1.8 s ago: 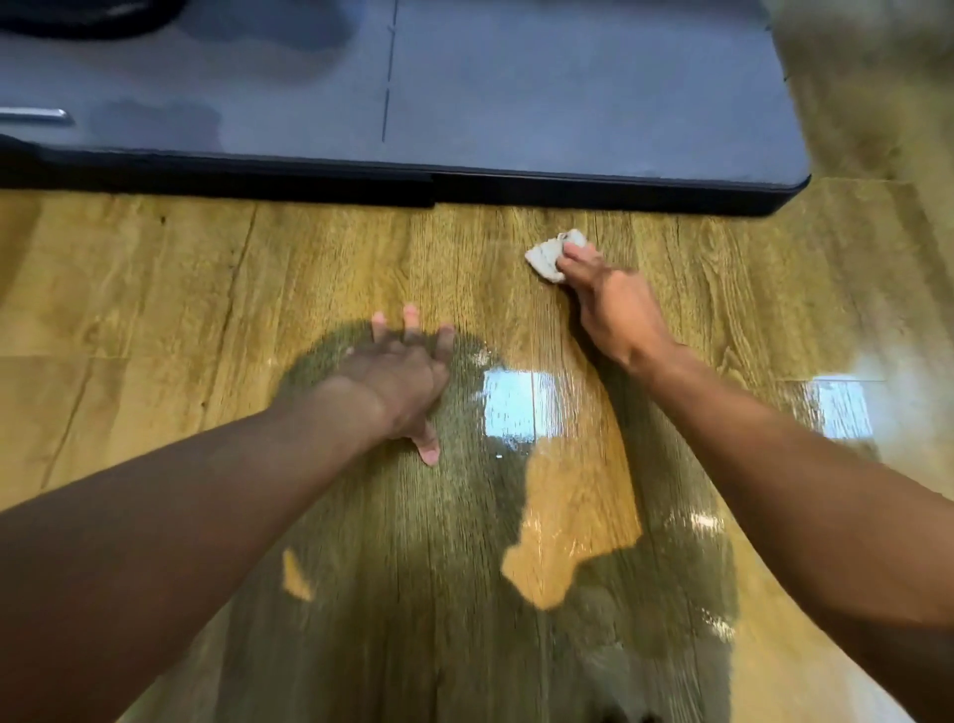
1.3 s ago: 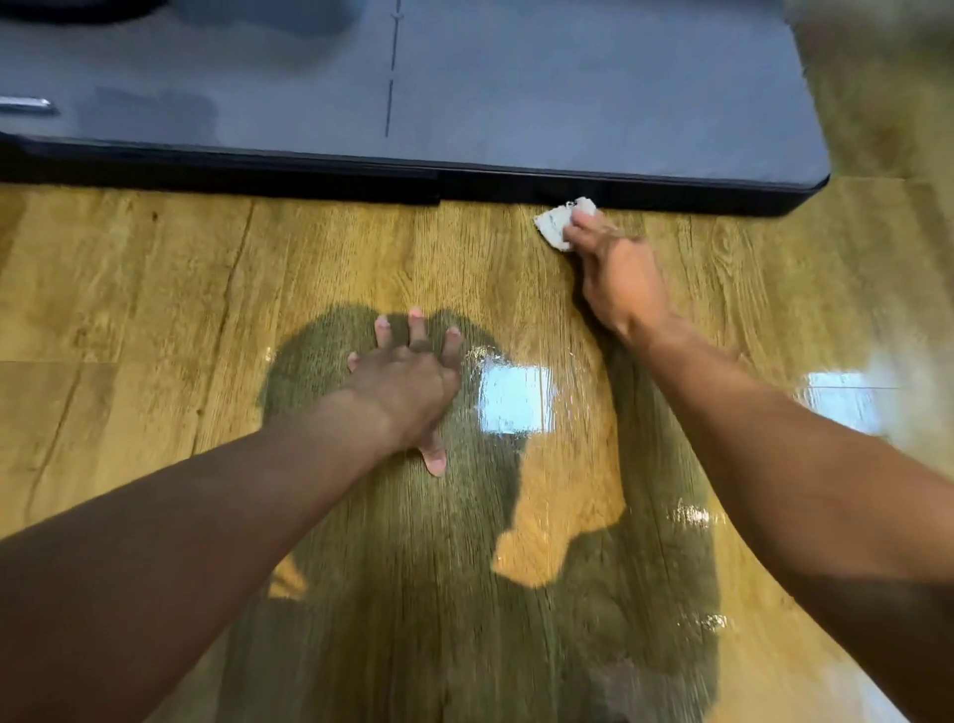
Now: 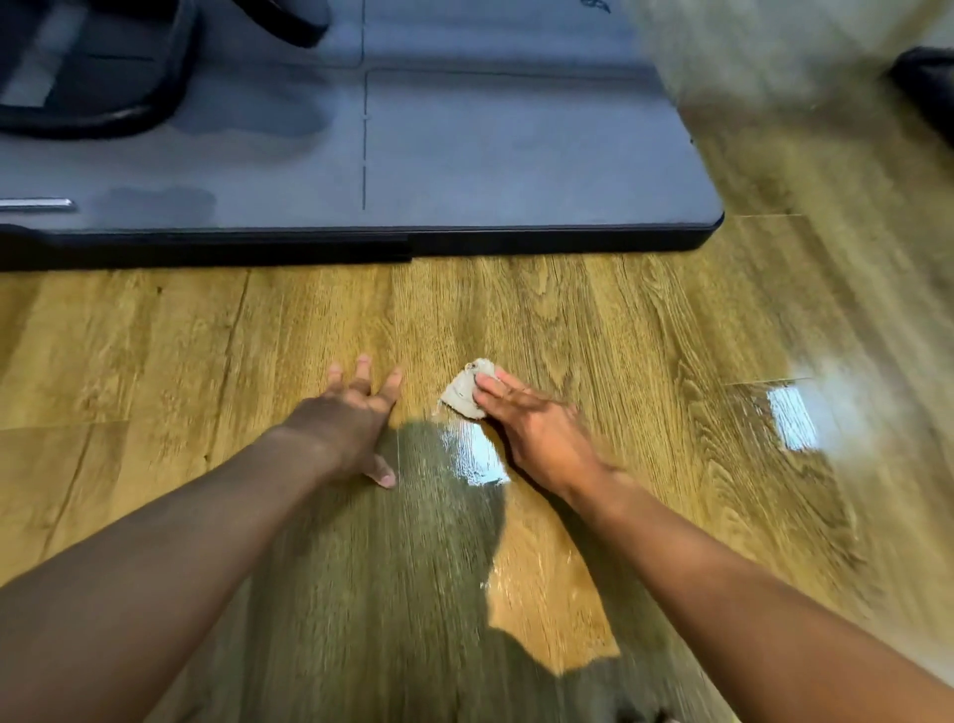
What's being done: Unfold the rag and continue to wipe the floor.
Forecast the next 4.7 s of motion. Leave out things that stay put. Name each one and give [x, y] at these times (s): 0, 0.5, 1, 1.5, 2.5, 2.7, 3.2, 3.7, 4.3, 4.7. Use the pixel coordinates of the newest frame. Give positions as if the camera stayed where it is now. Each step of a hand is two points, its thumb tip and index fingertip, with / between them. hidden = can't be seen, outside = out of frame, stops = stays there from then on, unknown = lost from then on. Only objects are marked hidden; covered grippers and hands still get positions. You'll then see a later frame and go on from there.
small white rag: [468, 389] [460, 496] [441, 542] [384, 573] [380, 396] [409, 278] [369, 313] [345, 393] [328, 657] [309, 653]
left hand: [379, 485]/[396, 361] [367, 497]/[376, 375] [321, 518]/[357, 382] [321, 521]/[332, 377] [331, 508]/[338, 379] [331, 514]/[335, 374] [332, 515]/[330, 374] [317, 524]/[305, 391] [246, 546]/[251, 419] [246, 545]/[249, 415]
right hand: [509, 433]/[471, 397] [511, 538]/[464, 495] [497, 598]/[442, 569] [457, 598]/[392, 579] [430, 411]/[389, 392] [442, 297]/[418, 286] [405, 349]/[374, 326] [388, 422]/[348, 392] [405, 678]/[334, 670] [379, 662]/[317, 661]

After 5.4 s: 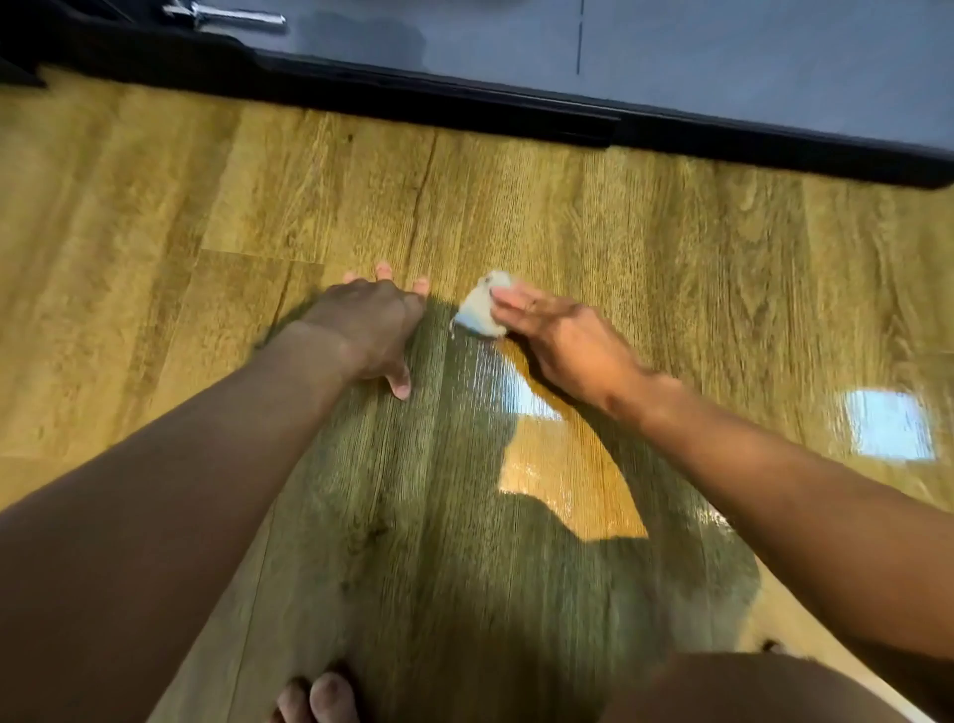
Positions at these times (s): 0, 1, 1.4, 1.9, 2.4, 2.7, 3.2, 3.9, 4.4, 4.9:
small white rag: [481, 306] [501, 160] [467, 162] [452, 247] [447, 328] [404, 395] [358, 411] [356, 269] [354, 204] [326, 237]
left hand: [401, 398]/[411, 301] [404, 394]/[423, 273] [405, 390]/[423, 270] [398, 392]/[402, 281] [366, 388]/[360, 274] [323, 386]/[331, 277] [299, 386]/[296, 254] [300, 385]/[298, 255] [302, 386]/[297, 255] [292, 394]/[265, 258]
right hand: [541, 335]/[490, 306] [528, 211]/[498, 184] [493, 204]/[470, 182] [501, 283]/[458, 248] [501, 380]/[447, 342] [467, 417]/[416, 397] [426, 396]/[367, 385] [422, 287]/[365, 274] [397, 227]/[359, 222] [377, 253]/[329, 238]

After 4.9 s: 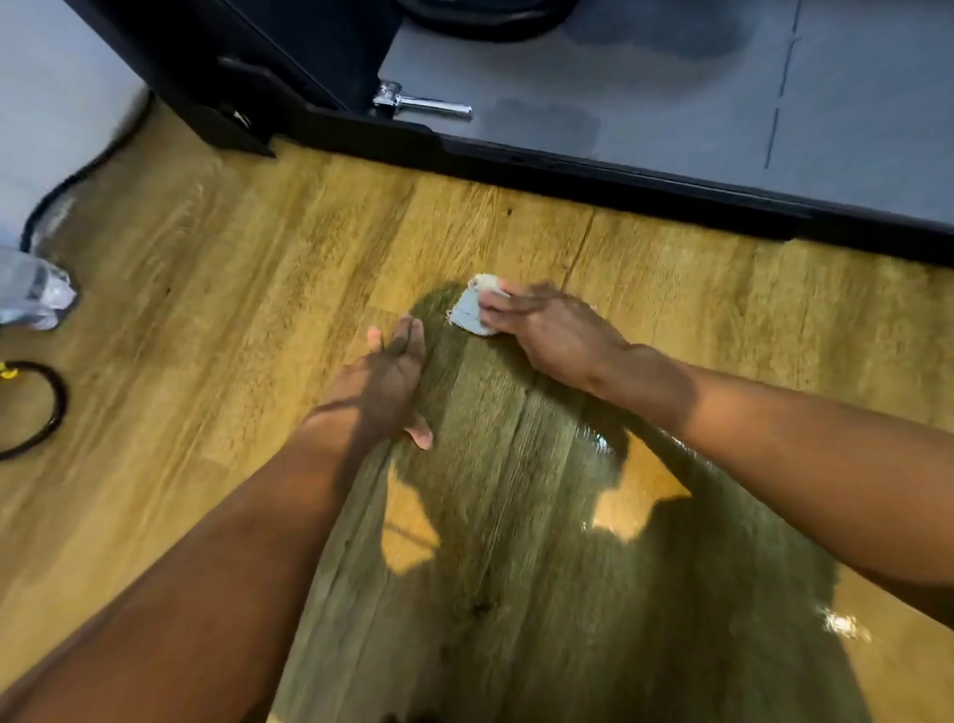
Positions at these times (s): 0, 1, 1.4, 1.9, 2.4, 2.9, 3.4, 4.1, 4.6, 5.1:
small white rag: [475, 306] [439, 537] [372, 569] [379, 495] [393, 386] [416, 284] [458, 201] [347, 403] [283, 482] [308, 479]
left hand: [422, 446]/[419, 317] [378, 442]/[377, 331] [336, 437]/[371, 331] [326, 439]/[355, 319] [328, 440]/[354, 319] [327, 410]/[353, 311] [324, 412]/[348, 305] [320, 415]/[334, 308] [295, 411]/[306, 301] [278, 406]/[306, 302]
right hand: [519, 326]/[477, 307] [499, 555]/[440, 533] [413, 599]/[380, 586] [449, 496]/[389, 475] [452, 405]/[398, 387] [470, 293]/[431, 270] [483, 221]/[467, 200] [403, 457]/[348, 425] [352, 505]/[278, 480] [355, 437]/[318, 432]

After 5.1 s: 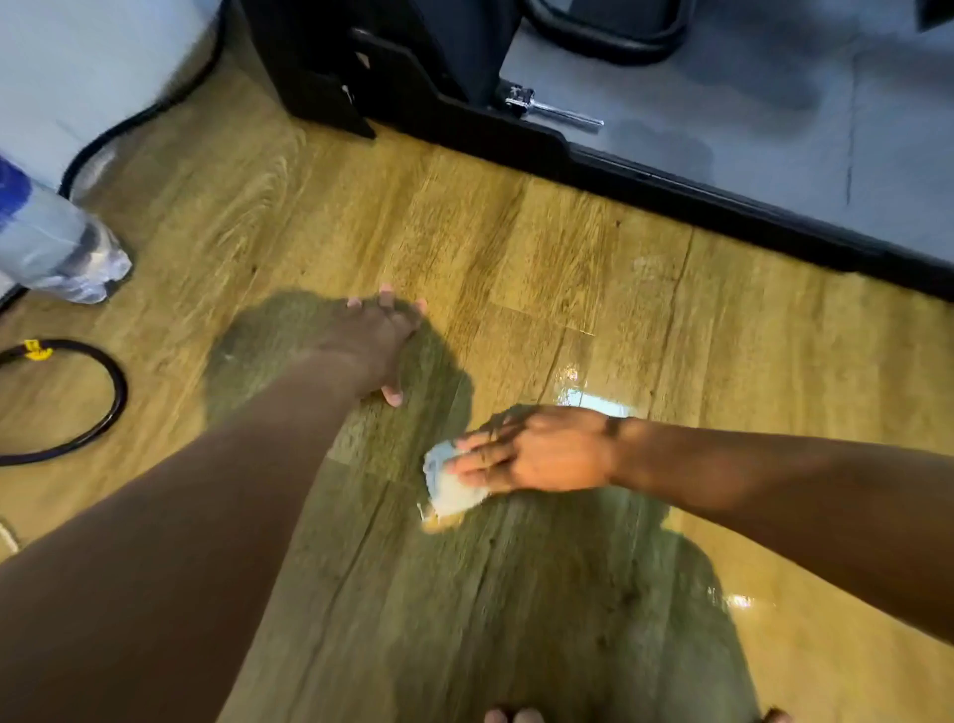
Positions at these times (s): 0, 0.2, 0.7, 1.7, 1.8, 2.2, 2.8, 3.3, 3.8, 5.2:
small white rag: [452, 479] [475, 298] [499, 232] [455, 262] [435, 309] [389, 408] [356, 482] [374, 314] [402, 225] [322, 469]
left hand: [394, 403]/[419, 296] [391, 401]/[404, 291] [395, 400]/[397, 285] [395, 401]/[381, 290] [395, 402]/[370, 294] [338, 409]/[317, 311] [312, 417]/[285, 314] [305, 413]/[328, 296] [311, 412]/[330, 295] [279, 363]/[305, 292]
right hand: [503, 435]/[456, 431] [526, 325]/[474, 307] [539, 262]/[503, 238] [495, 297]/[455, 272] [493, 321]/[442, 305] [442, 436]/[400, 429] [411, 455]/[359, 456] [433, 330]/[383, 323] [463, 231]/[416, 211] [368, 432]/[335, 427]

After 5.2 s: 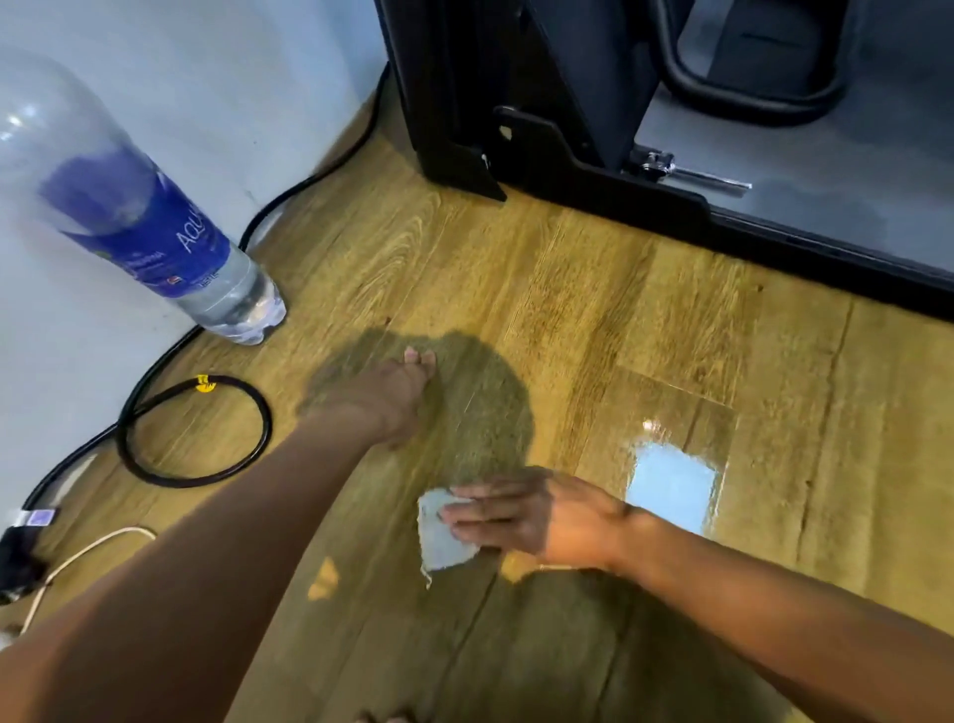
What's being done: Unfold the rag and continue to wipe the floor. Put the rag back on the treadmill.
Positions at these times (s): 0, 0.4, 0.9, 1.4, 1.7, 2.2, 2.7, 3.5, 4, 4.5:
small white rag: [446, 529] [406, 478] [431, 319] [432, 253] [376, 303] [337, 421] [308, 554] [426, 518] [490, 477] [826, 235]
left hand: [405, 412]/[433, 345] [381, 420]/[385, 320] [381, 421]/[385, 315] [385, 421]/[386, 314] [348, 371]/[348, 319] [295, 379]/[319, 322] [305, 378]/[322, 325] [447, 465]/[440, 453] [488, 441]/[494, 437] [797, 199]/[788, 171]
right hand: [492, 495]/[458, 485] [463, 481]/[421, 465] [478, 342]/[440, 326] [485, 262]/[448, 244] [422, 347]/[383, 312] [404, 461]/[346, 438] [380, 568]/[325, 565] [462, 483]/[447, 457] [530, 464]/[536, 455] [846, 238]/[862, 211]

